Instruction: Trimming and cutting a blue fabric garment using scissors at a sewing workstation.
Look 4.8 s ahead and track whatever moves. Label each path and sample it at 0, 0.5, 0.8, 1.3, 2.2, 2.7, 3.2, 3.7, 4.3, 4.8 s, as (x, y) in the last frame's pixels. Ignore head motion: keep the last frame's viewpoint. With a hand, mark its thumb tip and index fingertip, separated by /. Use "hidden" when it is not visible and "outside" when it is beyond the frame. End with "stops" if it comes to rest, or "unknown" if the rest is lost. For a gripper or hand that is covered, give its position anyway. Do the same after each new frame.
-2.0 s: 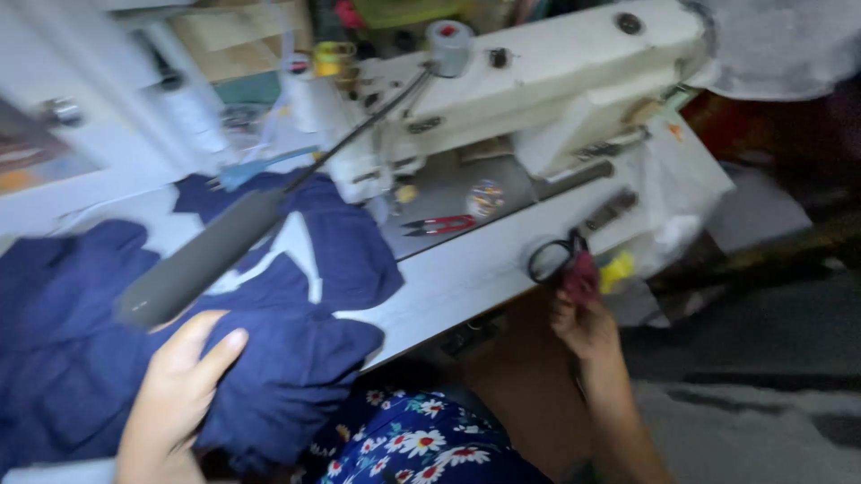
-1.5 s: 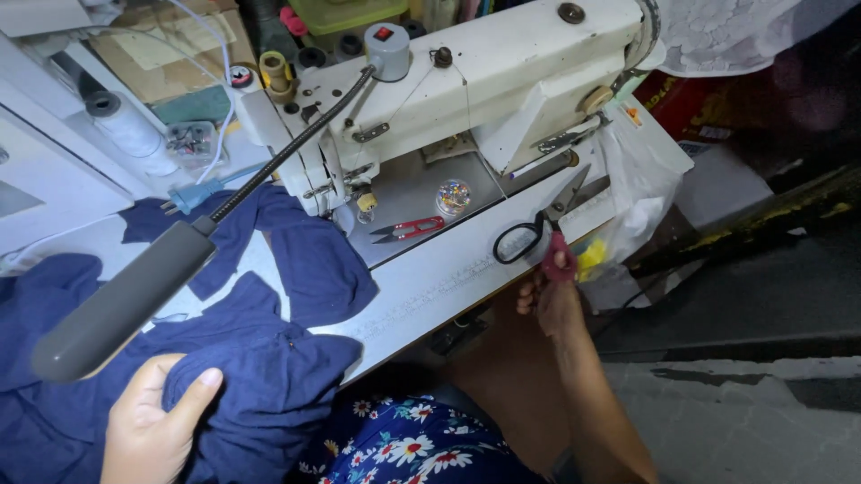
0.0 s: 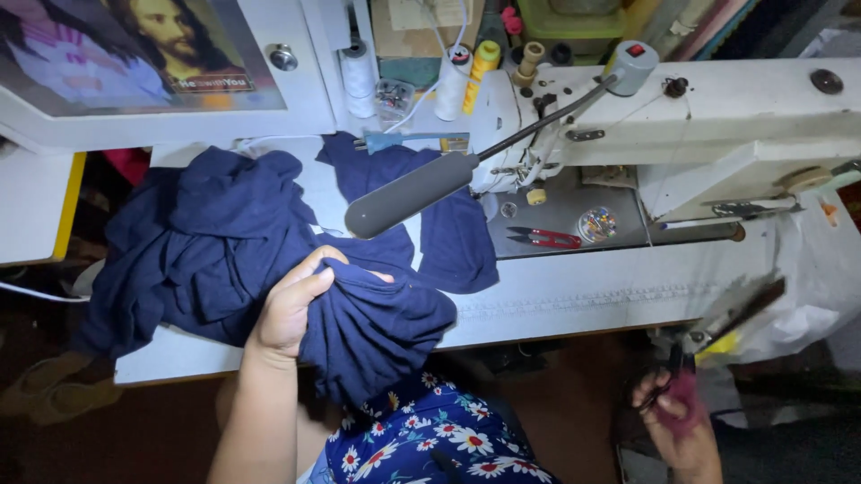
large scissors with pink and black handles: (691, 344) (521, 329) (414, 317) (407, 347) (438, 324) (487, 315) (472, 342) (497, 335) (493, 309) (457, 295)
navy blue garment: (256, 269) (256, 260) (244, 265) (244, 265) (244, 265) (244, 265) (250, 261) (250, 259) (250, 264) (239, 263)
left hand: (337, 276)/(343, 276) (357, 289)/(349, 261) (418, 344)/(415, 302) (410, 375)/(427, 357) (446, 354)/(431, 303) (343, 324)/(306, 312) (246, 301)/(253, 288) (356, 281)/(335, 264) (287, 266)/(321, 266) (255, 253)/(296, 247)
right hand: (664, 401)/(664, 382) (527, 386)/(565, 376) (430, 381)/(460, 376) (418, 354)/(430, 352) (457, 404)/(453, 383) (489, 389)/(503, 369) (491, 414)/(507, 389) (512, 408)/(531, 384) (542, 365)/(535, 340) (513, 344)/(505, 315)

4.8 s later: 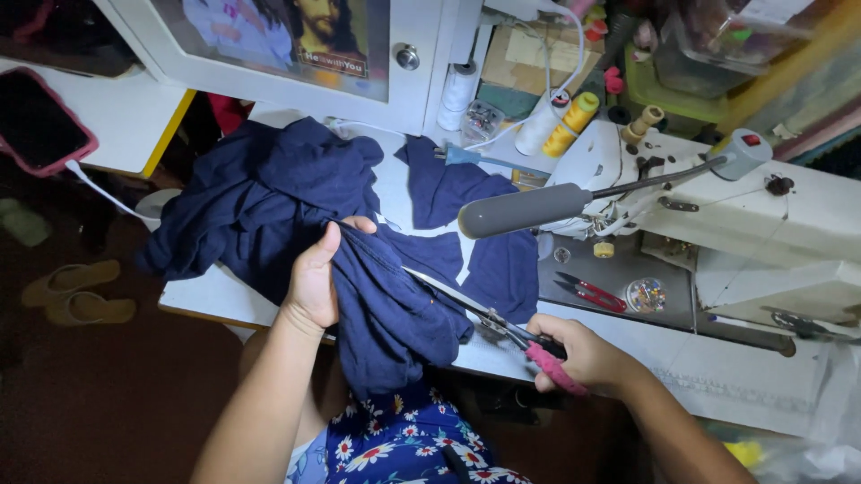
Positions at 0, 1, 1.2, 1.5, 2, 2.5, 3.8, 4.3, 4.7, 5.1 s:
large scissors with pink and black handles: (495, 323) (490, 354) (493, 356) (493, 357) (482, 371) (479, 376) (478, 370) (476, 377) (476, 371) (476, 366)
left hand: (332, 226)/(367, 232) (384, 303)/(365, 250) (384, 301)/(358, 247) (384, 298)/(354, 253) (385, 294)/(351, 251) (380, 296)/(355, 253) (393, 297)/(369, 257) (392, 295)/(374, 256) (394, 303)/(384, 259) (402, 303)/(391, 261)
right hand: (539, 387)/(538, 356) (532, 412)/(542, 387) (543, 419)/(545, 393) (535, 428)/(547, 400) (507, 446)/(523, 425) (488, 444)/(508, 433) (482, 437)/(503, 427) (485, 439)/(503, 433) (479, 439)/(499, 424) (483, 435)/(503, 423)

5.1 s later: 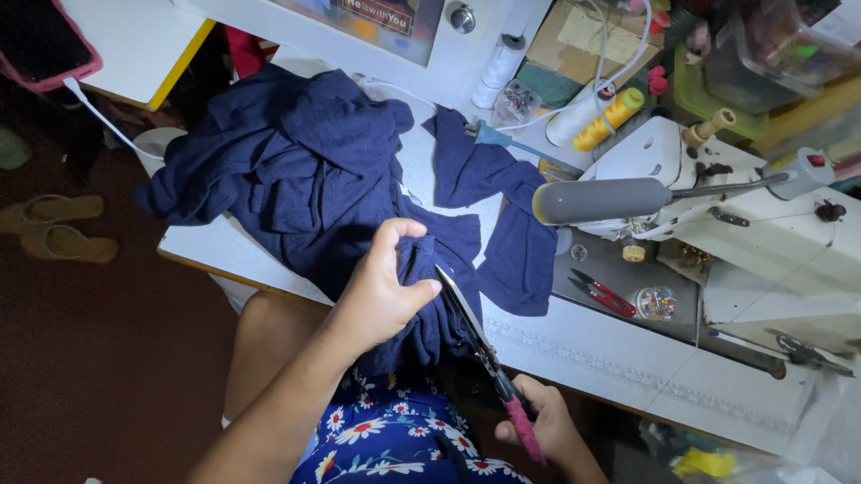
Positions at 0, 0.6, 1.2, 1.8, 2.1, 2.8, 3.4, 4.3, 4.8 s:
large scissors with pink and black handles: (487, 355) (487, 354) (486, 353) (497, 358) (503, 355) stops
left hand: (431, 284)/(423, 239) (429, 268)/(439, 257) (443, 276)/(454, 266) (433, 259)/(437, 247) (440, 262)/(443, 242) (450, 278)/(458, 255) (425, 261)/(421, 274) (450, 272)/(431, 265) (453, 283)/(455, 268)
right hand: (489, 425)/(507, 415) (494, 429)/(507, 415) (486, 423)/(504, 408) (498, 425)/(514, 414) (510, 429)/(516, 411) (506, 426)/(523, 412) stops

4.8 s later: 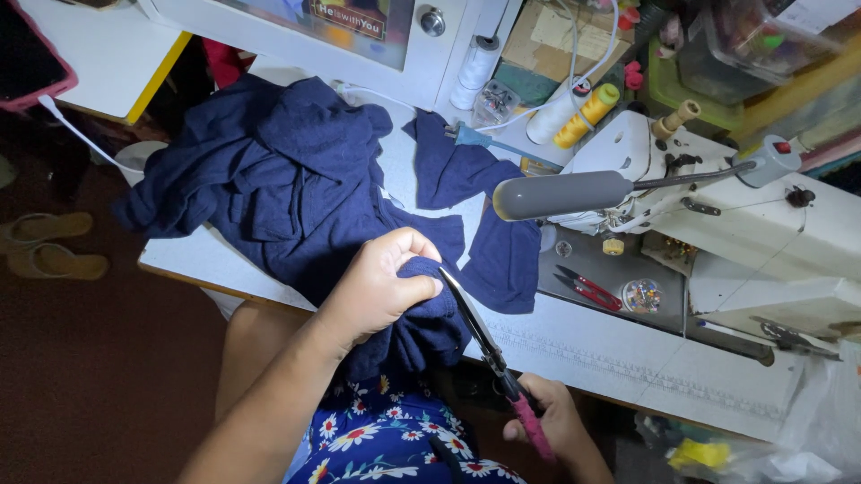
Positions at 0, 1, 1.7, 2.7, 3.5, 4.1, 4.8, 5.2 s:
large scissors with pink and black handles: (494, 358) (496, 362) (508, 367) (529, 384) (506, 381) stops
left hand: (435, 285)/(436, 270) (438, 304)/(452, 295) (419, 272)/(405, 283) (392, 305)/(437, 318) (391, 313)/(440, 311) (398, 319)/(445, 319) (400, 324)/(448, 330) (422, 322)/(458, 339)
right hand: (495, 427)/(515, 414) (505, 435)/(526, 419) (511, 432)/(532, 420) (561, 446)/(541, 427) (542, 448)/(536, 429) (535, 442)/(531, 421) (533, 447)/(537, 424) (545, 447)/(545, 427)

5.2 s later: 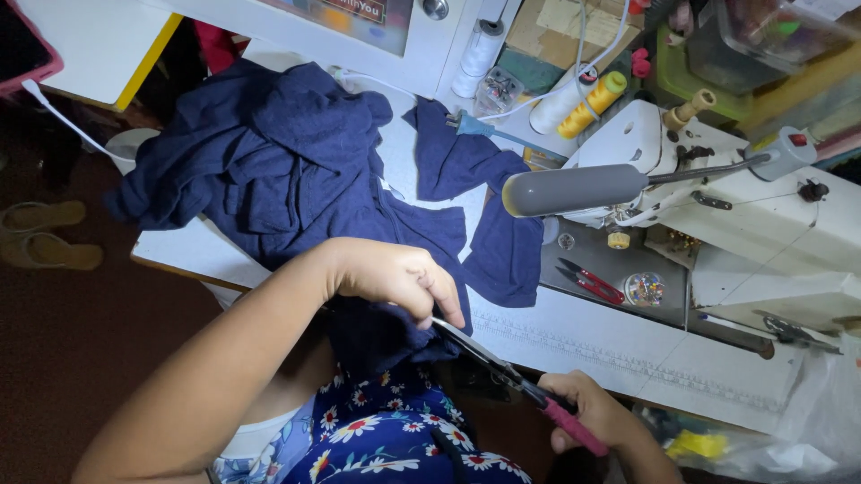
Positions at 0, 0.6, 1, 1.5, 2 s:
left hand: (425, 316)/(461, 333) (482, 276)/(467, 340) (487, 282)/(463, 340) (488, 278)/(468, 339) (496, 268)/(475, 338)
right hand: (548, 441)/(547, 420) (544, 444)/(532, 417) (540, 443)/(533, 421) (531, 441)/(552, 419) (532, 444)/(549, 419)

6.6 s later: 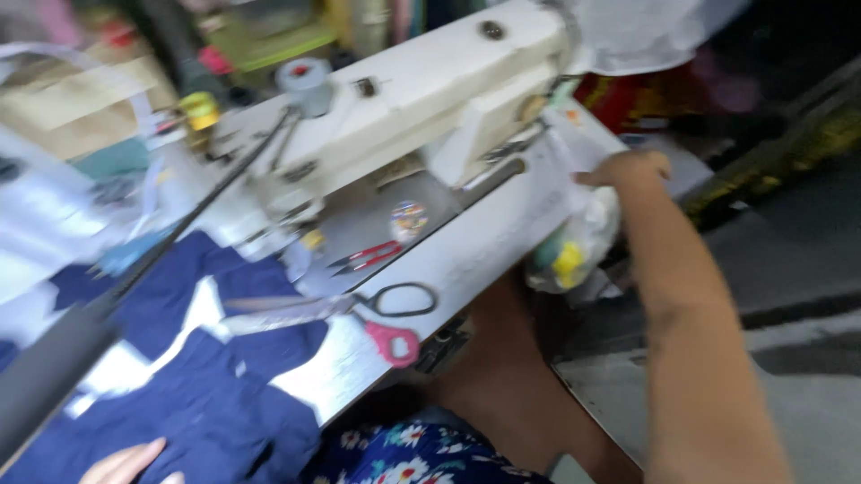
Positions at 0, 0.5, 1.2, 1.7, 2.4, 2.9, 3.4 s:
large scissors with pink and black handles: (352, 305) (352, 305) (352, 305) (352, 305) (352, 305) (334, 323) (350, 308)
small clear container of pins: (409, 219) (409, 219) (409, 219) (409, 219) (355, 247) (317, 261) (317, 261)
right hand: (568, 177)/(620, 162) (491, 307)/(484, 291) (196, 402)/(163, 398) (304, 375)/(296, 362) (339, 269)/(345, 222) (384, 356)/(377, 335) (410, 336)/(395, 317)

